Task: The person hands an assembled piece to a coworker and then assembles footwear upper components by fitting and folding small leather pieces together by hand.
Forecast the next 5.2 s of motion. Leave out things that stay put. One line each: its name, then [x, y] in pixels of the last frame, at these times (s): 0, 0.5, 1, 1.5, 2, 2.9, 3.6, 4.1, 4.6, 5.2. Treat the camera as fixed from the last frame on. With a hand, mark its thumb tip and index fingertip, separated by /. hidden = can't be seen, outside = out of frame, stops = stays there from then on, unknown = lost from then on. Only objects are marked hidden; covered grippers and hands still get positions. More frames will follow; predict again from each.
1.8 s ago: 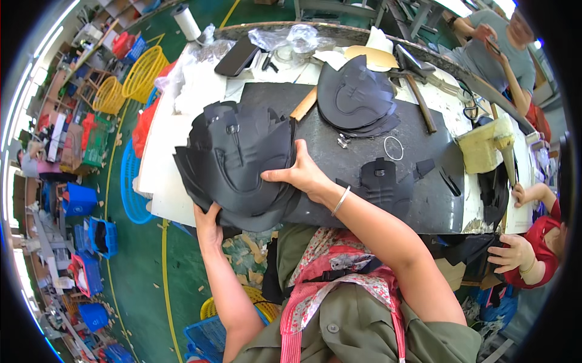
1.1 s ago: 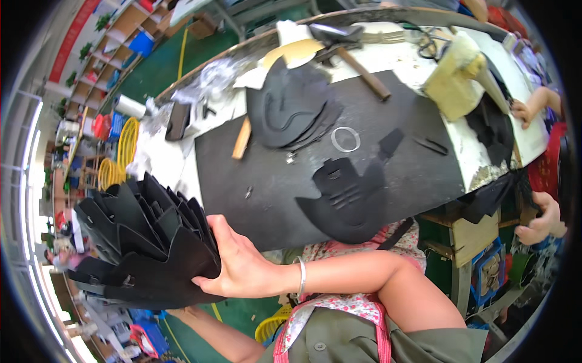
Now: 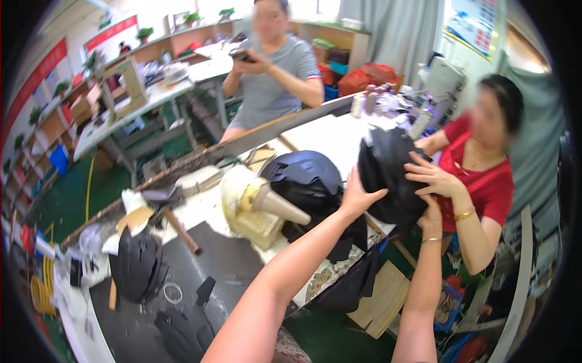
stack of black leather uppers: [393, 177] [357, 160] stops
black leather shoe upper: [185, 334] [185, 334] [197, 338] [185, 348] [177, 350] [174, 358] [156, 327] stops
black leather shoe upper: [136, 265] [136, 265] [136, 265] [136, 265] [136, 265] [136, 265] [128, 258] [188, 345] [194, 348] [194, 354]
small black strap: [206, 289] [206, 289] [206, 289] [206, 289] [206, 289] [206, 289] [217, 268] [189, 305] [194, 324] [192, 331]
left hand: [383, 188]/[361, 162] [248, 337]/[244, 330] [185, 322]/[172, 317] [177, 330]/[176, 325] [177, 339]/[172, 336] [177, 347]/[169, 336] [134, 286]/[133, 279] outside [202, 344]/[180, 328] [193, 341]/[189, 337]
right hand: [421, 192]/[424, 182] [318, 262]/[320, 260] [185, 314]/[181, 302] [181, 327]/[181, 317] [182, 333]/[180, 326] [185, 340]/[182, 329] [221, 271]/[220, 267] [194, 310]/[191, 306] [201, 332]/[200, 325] [203, 336]/[202, 330]

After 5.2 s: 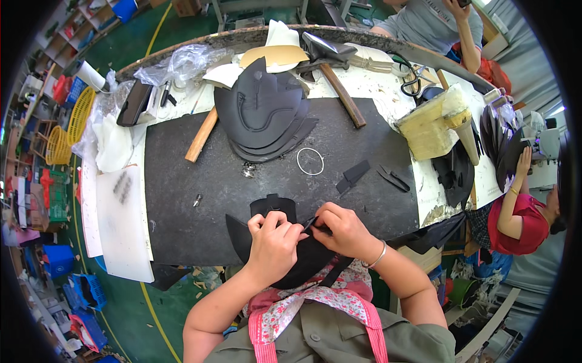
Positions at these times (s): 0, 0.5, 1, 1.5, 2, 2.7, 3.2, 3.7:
black leather shoe upper: [307, 256] [313, 263] [297, 266] [287, 283] [289, 252] [306, 267] [305, 263] [292, 254]
small black strap: [310, 223] [318, 227] [324, 219] hidden hidden hidden hidden hidden
left hand: [300, 236]/[300, 229] [314, 245]/[304, 238] [279, 212]/[307, 230] [311, 257]/[317, 243] [227, 210]/[240, 202] [308, 253]/[306, 244] [309, 254]/[309, 240] [261, 222]/[251, 206]
right hand: [315, 231]/[322, 224] [323, 233]/[332, 228] [323, 230]/[333, 223] [317, 253]/[316, 246] [327, 240]/[336, 234] [320, 240]/[325, 240] [319, 235]/[327, 236] [315, 223]/[323, 208]

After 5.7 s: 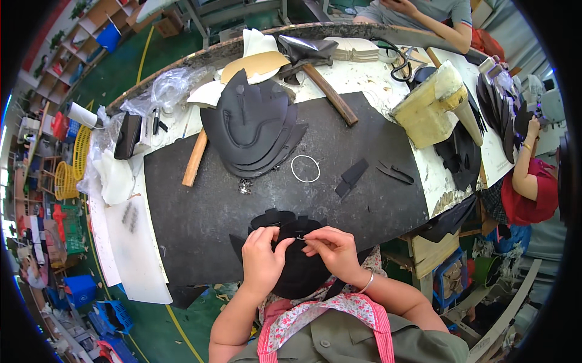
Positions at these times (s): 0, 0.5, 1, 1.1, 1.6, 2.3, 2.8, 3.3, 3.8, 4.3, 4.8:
black leather shoe upper: [300, 265] [300, 276] [310, 278] [315, 285] [319, 311] [273, 297] [279, 285] [264, 263] [245, 272] stops
black leather shoe upper: [247, 116] [247, 116] [247, 116] [247, 116] [247, 116] [247, 116] [247, 116] [247, 116] [269, 121] [248, 122] [246, 124]
left hand: [288, 238]/[274, 227] [299, 249]/[289, 233] [304, 242]/[300, 231] [304, 244]/[299, 234] [296, 251]/[290, 244] [294, 249]/[283, 232] [293, 251]/[283, 238] [277, 217]/[264, 200] [262, 127]/[233, 111] [236, 123]/[218, 117] [232, 129]/[216, 130]
right hand: [310, 240]/[306, 238] [308, 241]/[303, 238] [313, 240]/[317, 236] [312, 243]/[320, 235] [303, 249]/[306, 240] [302, 243]/[303, 233] [305, 245]/[307, 240] [364, 172]/[364, 162] [357, 185]/[357, 182] [313, 204]/[313, 196] [302, 203]/[310, 194]

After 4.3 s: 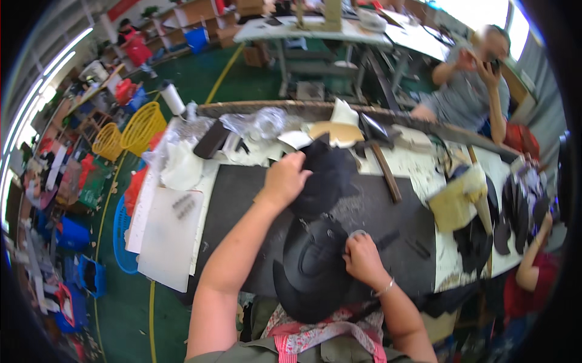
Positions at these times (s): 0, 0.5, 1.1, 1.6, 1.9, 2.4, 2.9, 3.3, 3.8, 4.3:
black leather shoe upper: [323, 177] [316, 178] [307, 191] [324, 200] [316, 271] [317, 315] [339, 286] [328, 279] [314, 300] [326, 293]
small black strap: hidden hidden hidden [364, 230] [351, 241] [353, 255] [354, 266] hidden hidden hidden
left hand: [311, 174]/[299, 164] [303, 177]/[289, 173] [303, 183]/[312, 164] [323, 202]/[321, 188] [324, 260]/[329, 248] [319, 312]/[305, 301] [337, 267]/[338, 276] [370, 259]/[368, 264] [359, 272]/[358, 270] [310, 277]/[307, 251]
right hand: [346, 257]/[348, 250] [338, 254]/[348, 249] [338, 264]/[354, 262] [359, 236]/[364, 229] [353, 244]/[358, 237] [333, 298]/[339, 292] [352, 278]/[359, 274] [340, 288]/[341, 288] [345, 294]/[342, 292] [349, 291]/[353, 289]

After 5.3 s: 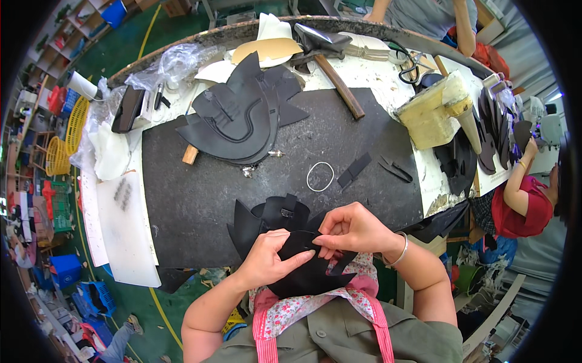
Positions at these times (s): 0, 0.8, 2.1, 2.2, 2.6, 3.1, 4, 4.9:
black leather shoe upper: [300, 268] [304, 266] [294, 258] [287, 231] [291, 230] [293, 228] [294, 257] [296, 265]
left hand: [308, 256]/[310, 244] [310, 257]/[310, 244] [288, 250]/[283, 245] [295, 260]/[291, 256] [319, 275]/[318, 256] [309, 264]/[307, 247] [290, 229]/[280, 224] [293, 248]/[286, 230]
right hand: [318, 241]/[324, 241] [318, 237]/[324, 237] [303, 235]/[301, 226] [308, 242]/[307, 235] [320, 261]/[329, 252] [317, 253]/[322, 243] [304, 230]/[301, 225] [305, 248]/[313, 237]

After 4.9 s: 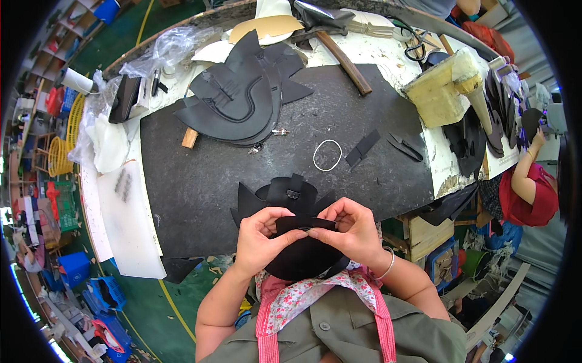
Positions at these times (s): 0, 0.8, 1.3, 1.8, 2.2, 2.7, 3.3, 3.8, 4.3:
black leather shoe upper: [305, 250] [313, 254] [315, 244] [294, 224] stops
black leather shoe upper: [227, 98] [227, 98] [227, 98] [227, 98] [239, 98] [195, 110] [185, 112] [264, 261] [296, 262]
small black strap: [365, 146] [365, 146] [365, 146] [369, 145] [385, 141] [348, 160] [343, 165] [302, 193] hidden
left hand: [302, 232]/[293, 213] [304, 251]/[300, 241] [299, 237]/[299, 226] [252, 132]/[220, 112] [215, 94]/[198, 86] [178, 96]/[175, 89] [184, 94]/[184, 74] [285, 221]/[276, 212] [301, 213]/[313, 222]
right hand: [313, 231]/[322, 219] [331, 245]/[340, 245] [338, 203]/[343, 191] [374, 149]/[377, 137] [380, 148]/[384, 144] [341, 167]/[349, 158] [334, 170]/[338, 162] [311, 203]/[316, 193] [323, 211]/[336, 206]

